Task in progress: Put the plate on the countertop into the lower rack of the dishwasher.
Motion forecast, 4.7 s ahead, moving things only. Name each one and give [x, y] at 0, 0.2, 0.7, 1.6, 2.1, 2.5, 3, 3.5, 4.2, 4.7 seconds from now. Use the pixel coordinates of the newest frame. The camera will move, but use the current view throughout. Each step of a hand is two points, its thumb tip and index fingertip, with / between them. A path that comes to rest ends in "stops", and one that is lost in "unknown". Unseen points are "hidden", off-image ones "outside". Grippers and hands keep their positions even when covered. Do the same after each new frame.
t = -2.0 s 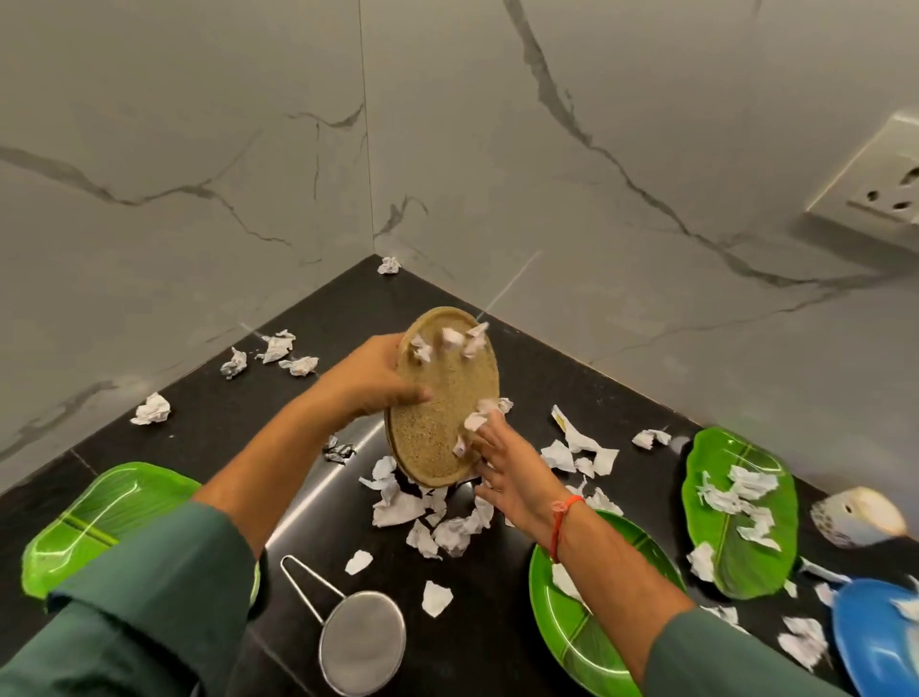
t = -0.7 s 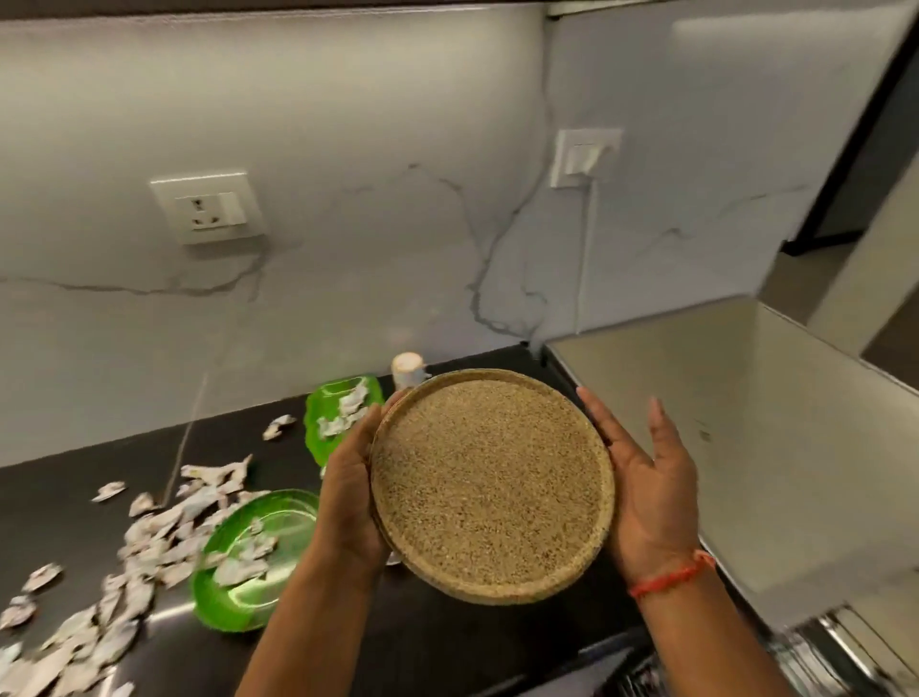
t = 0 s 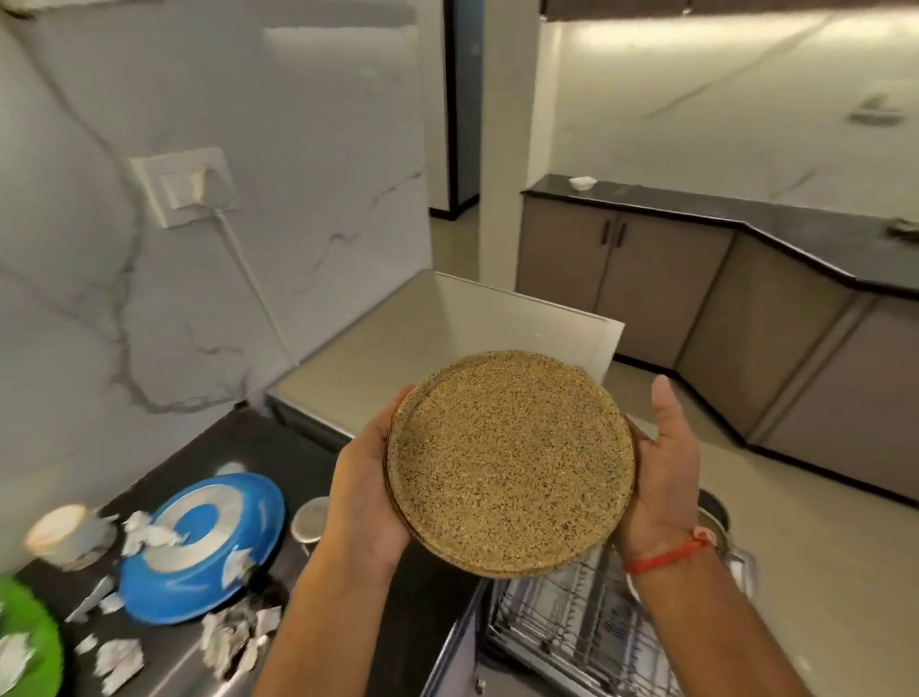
tan speckled round plate: [511, 463] [577, 473] [765, 486] [717, 602] [672, 662] [676, 585] [677, 591] [666, 614] stops
left hand: [410, 407]/[443, 392] [484, 405]/[517, 393] [705, 420]/[731, 411] [671, 522]/[683, 521] [635, 587]/[639, 588] [643, 548]/[644, 546] [648, 549]/[644, 547] [636, 569]/[637, 565] [649, 574]/[639, 552] [685, 559]/[655, 526]
right hand: [652, 380]/[570, 384] [745, 414]/[652, 404] outside/[889, 444] [811, 572]/[793, 564] [742, 623]/[732, 624] [741, 585]/[734, 586] [744, 594]/[733, 590] [729, 610]/[719, 607] [715, 602]/[719, 586] [710, 562]/[730, 547]

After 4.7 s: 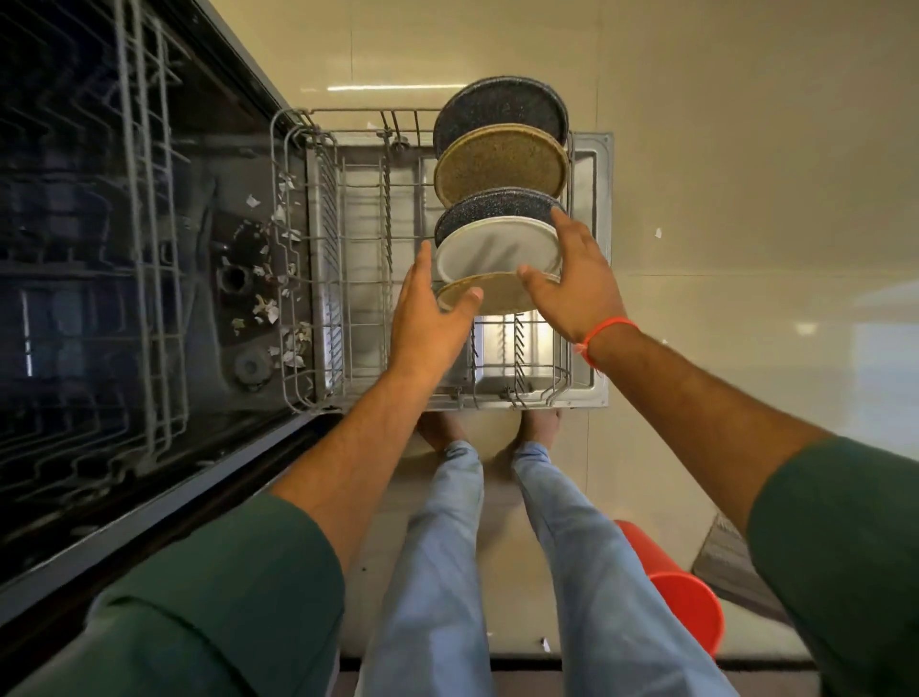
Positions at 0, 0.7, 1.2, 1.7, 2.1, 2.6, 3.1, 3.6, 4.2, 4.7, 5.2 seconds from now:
left hand: [479, 287]/[424, 239] [407, 479]/[94, 265] unknown
right hand: [520, 267]/[554, 210] [639, 264]/[775, 49] unknown

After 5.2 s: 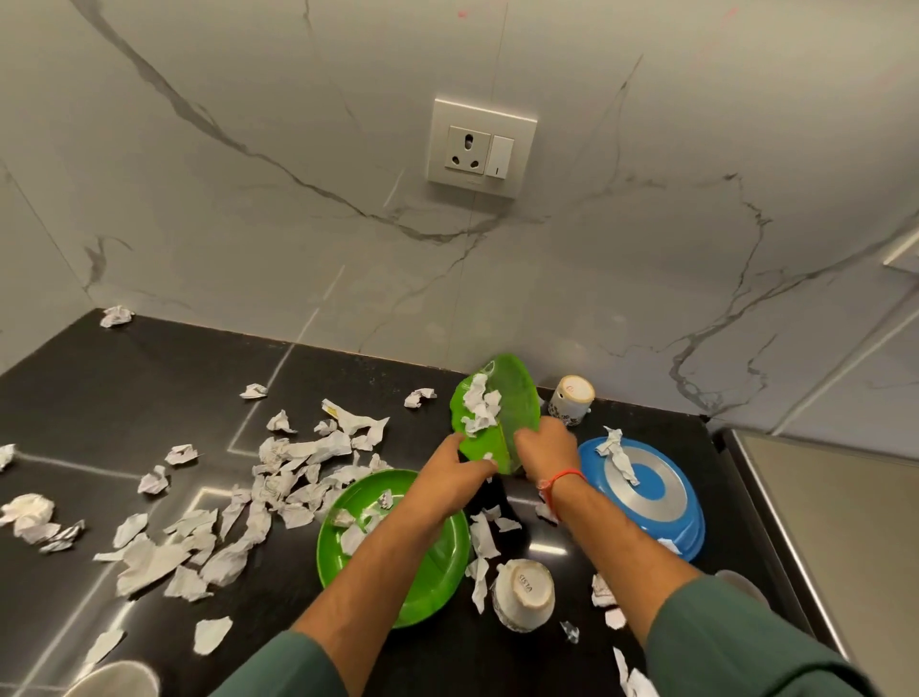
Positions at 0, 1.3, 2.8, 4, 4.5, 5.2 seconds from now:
green leaf-shaped plate: [495, 412] [829, 581] outside outside outside outside
left hand: [489, 466]/[478, 443] [810, 622]/[811, 599] outside outside outside outside
right hand: [520, 436]/[517, 442] [868, 672]/[849, 639] outside outside outside outside

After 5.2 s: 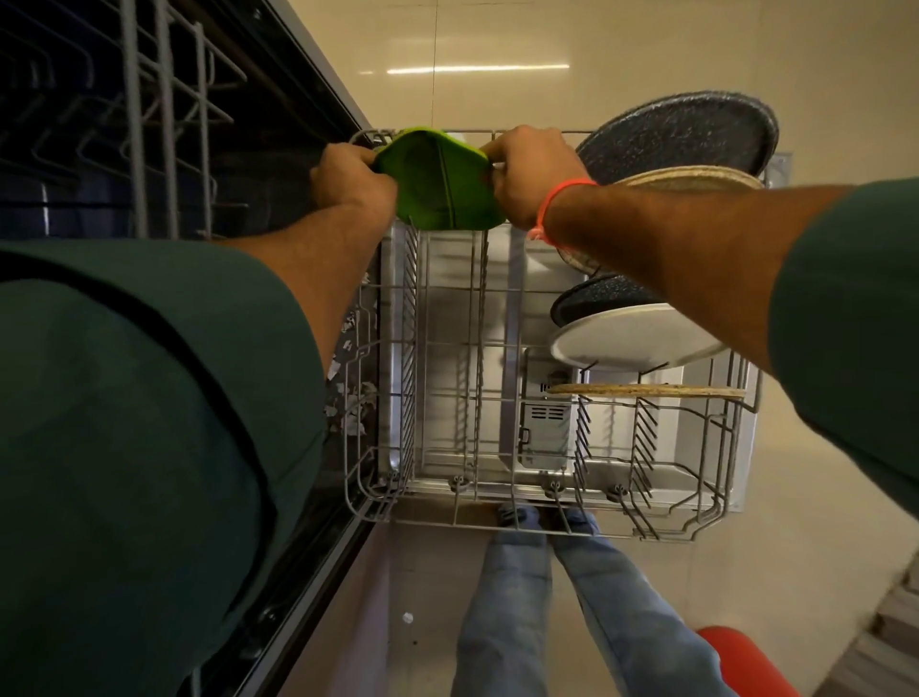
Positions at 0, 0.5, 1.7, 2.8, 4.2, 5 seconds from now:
left hand: [372, 183]/[388, 169] [392, 203]/[372, 149] unknown
right hand: [493, 172]/[477, 167] [503, 187]/[508, 125] unknown

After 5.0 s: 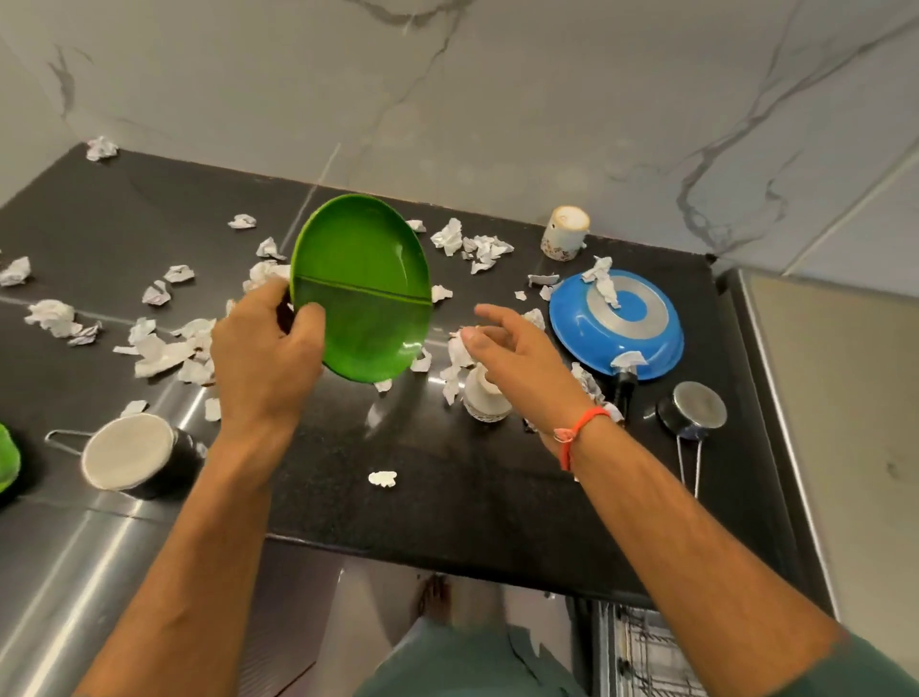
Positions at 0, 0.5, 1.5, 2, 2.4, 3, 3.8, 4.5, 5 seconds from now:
round green plate: [360, 289] [696, 525] outside outside outside outside outside outside outside
left hand: [307, 306]/[308, 326] [577, 459]/[585, 473] outside outside outside outside [855, 676]/[875, 690] [833, 666]/[855, 682] [808, 658]/[810, 660]
right hand: [463, 327]/[469, 306] [832, 465]/[739, 437] outside outside outside outside outside outside outside

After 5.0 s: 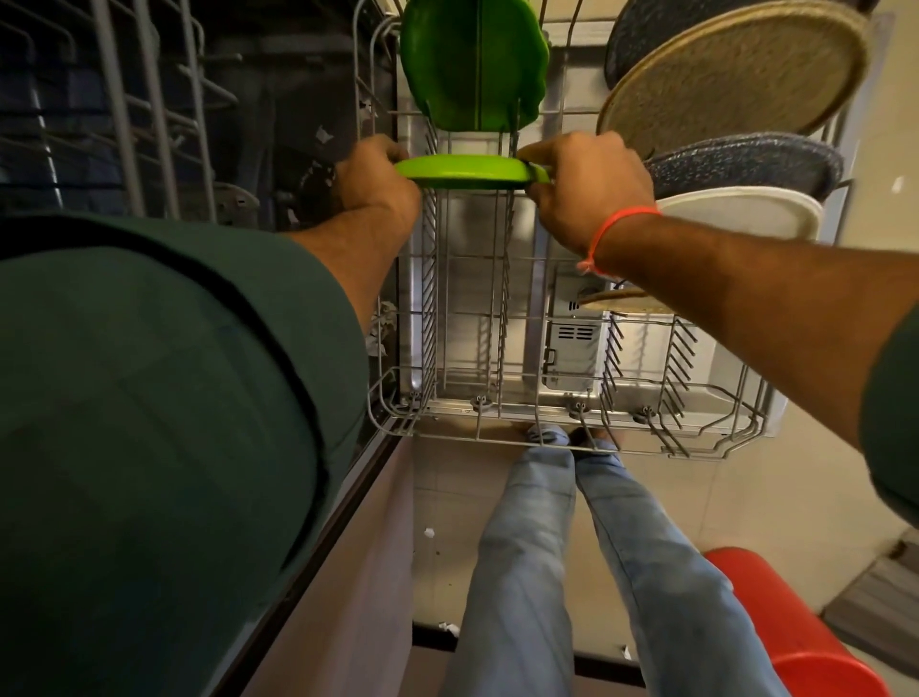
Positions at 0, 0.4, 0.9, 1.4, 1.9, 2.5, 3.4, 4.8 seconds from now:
left hand: [392, 170]/[400, 153] [421, 190]/[406, 147] [492, 250]/[395, 232] unknown
right hand: [530, 179]/[520, 143] [528, 182]/[527, 150] [525, 244]/[554, 161] unknown

